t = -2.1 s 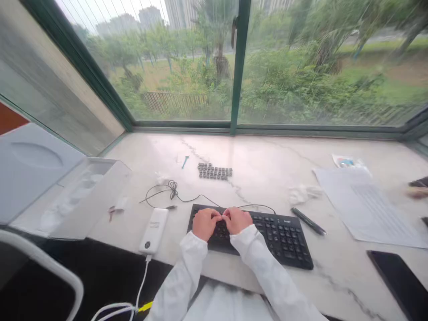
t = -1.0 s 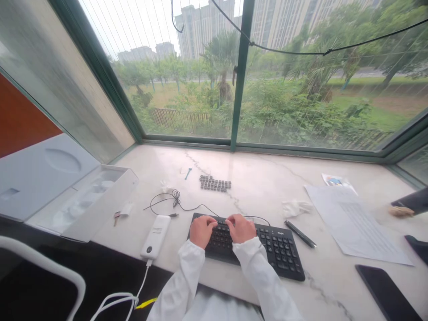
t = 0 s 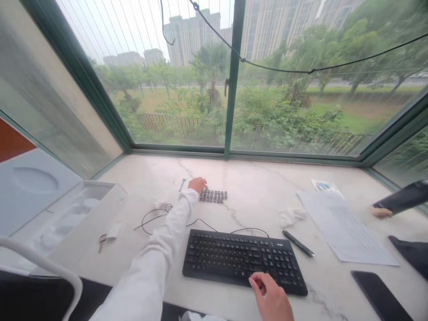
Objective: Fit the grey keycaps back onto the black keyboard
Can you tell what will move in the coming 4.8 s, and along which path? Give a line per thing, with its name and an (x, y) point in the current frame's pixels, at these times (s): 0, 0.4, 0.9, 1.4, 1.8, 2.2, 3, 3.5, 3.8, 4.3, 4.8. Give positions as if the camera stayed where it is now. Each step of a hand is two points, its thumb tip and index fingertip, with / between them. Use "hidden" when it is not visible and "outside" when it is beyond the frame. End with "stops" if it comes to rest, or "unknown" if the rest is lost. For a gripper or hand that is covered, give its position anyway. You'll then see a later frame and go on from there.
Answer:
grey keycap: (215, 195) (224, 201) (237, 210) (212, 262) (221, 261) (213, 246) (214, 244) (213, 241) stops
left hand: (206, 186)/(206, 185) (208, 187)/(207, 187) (239, 211)/(239, 210) (212, 263)/(215, 262) (218, 265)/(221, 262) (212, 245)/(212, 241) (213, 244)/(215, 242) (212, 242)/(214, 241) (210, 242)/(214, 241) (206, 243)/(213, 240) (205, 242)/(212, 239)
right hand: (251, 277)/(252, 282) (258, 290)/(259, 297) (246, 287)/(249, 292) (227, 269)/(230, 276) (225, 260)/(226, 263) (219, 251)/(218, 251) (220, 250)/(219, 251) (217, 240)/(218, 243) stops

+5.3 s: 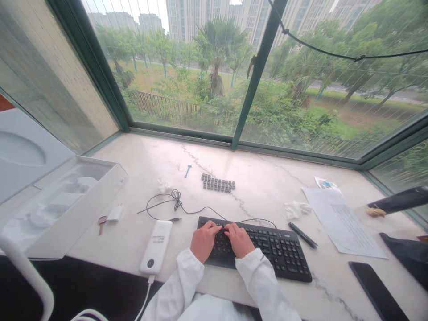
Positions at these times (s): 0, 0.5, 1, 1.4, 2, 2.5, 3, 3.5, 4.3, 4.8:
left hand: (216, 230)/(222, 228) (217, 230)/(223, 229) (222, 231)/(225, 229) (221, 231)/(224, 230) (223, 231)/(225, 231) (222, 230)/(223, 230) (221, 230)/(218, 224) (221, 229)/(219, 223) (220, 230)/(218, 225) (207, 197)/(205, 197)
right hand: (227, 231)/(226, 231) (227, 231)/(225, 230) (228, 232)/(224, 229) (228, 231)/(224, 229) (228, 231)/(225, 230) (227, 230)/(225, 230) (227, 230)/(225, 230) (227, 229)/(225, 230) (229, 231)/(226, 230) (236, 249)/(230, 247)

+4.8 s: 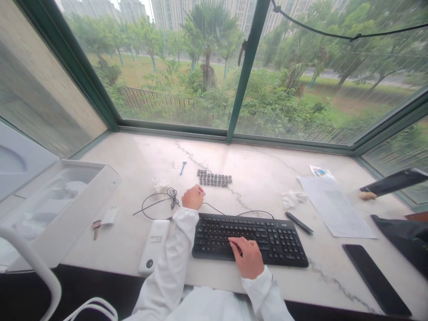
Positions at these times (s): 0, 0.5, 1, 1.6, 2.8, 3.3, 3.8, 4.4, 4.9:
grey keycap: (205, 172) (208, 169) (210, 165) hidden (218, 225) stops
left hand: (204, 193)/(202, 193) (206, 171)/(206, 169) (211, 167)/(210, 166) (219, 233)/(220, 230) (218, 228)/(220, 225) (217, 227)/(218, 225) (217, 226)/(218, 226) (217, 229)/(215, 233) (217, 227)/(217, 228)
right hand: (235, 243)/(229, 241) (241, 249)/(235, 247) (243, 250)/(236, 247) (235, 244)/(229, 242) (231, 247)/(226, 246) (230, 244)/(226, 243) (227, 235)/(222, 234) (225, 232)/(221, 230) (222, 224)/(219, 224)

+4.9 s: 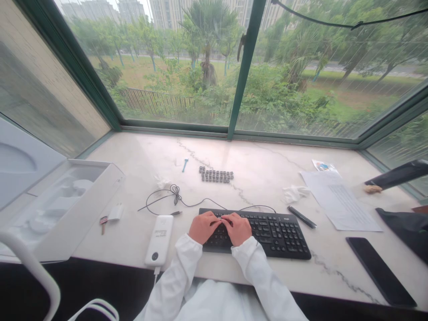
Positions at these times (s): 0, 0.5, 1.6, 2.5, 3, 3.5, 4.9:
left hand: (219, 221)/(220, 222) (218, 219)/(220, 218) (218, 219)/(220, 219) (219, 219)/(218, 221) (218, 219)/(218, 221) (216, 220)/(217, 220) (205, 167)/(204, 167)
right hand: (224, 219)/(222, 219) (223, 218)/(221, 218) (224, 217)/(223, 218) (224, 218)/(226, 218) (223, 220)/(225, 219) (226, 219)/(229, 220) (236, 233)/(233, 231)

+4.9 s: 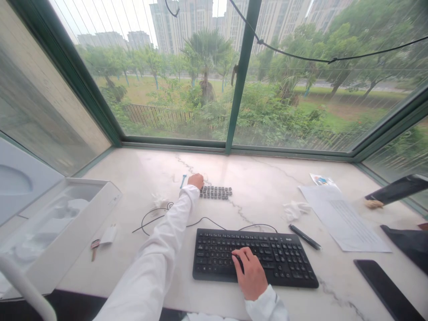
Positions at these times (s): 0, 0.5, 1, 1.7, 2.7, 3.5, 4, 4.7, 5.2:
grey keycap: hidden hidden (233, 218) hidden hidden (213, 241) (214, 240) (213, 239) hidden
left hand: (204, 183)/(203, 182) (212, 177)/(208, 176) (236, 220)/(234, 216) (215, 246)/(216, 239) (214, 243)/(215, 240) stops
right hand: (236, 257)/(233, 255) (236, 257)/(233, 255) (233, 255)/(230, 253) (227, 253)/(226, 252) (228, 252)/(226, 252) (229, 253)/(226, 252) (225, 245)/(223, 246) (219, 239)/(219, 241) (219, 242)/(216, 240)

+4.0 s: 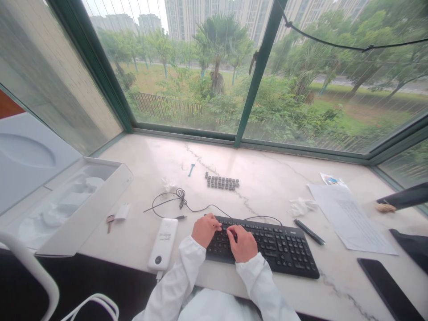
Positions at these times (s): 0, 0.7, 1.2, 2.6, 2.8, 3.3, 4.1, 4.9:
right hand: (230, 231)/(229, 233) (224, 226)/(225, 228) stops

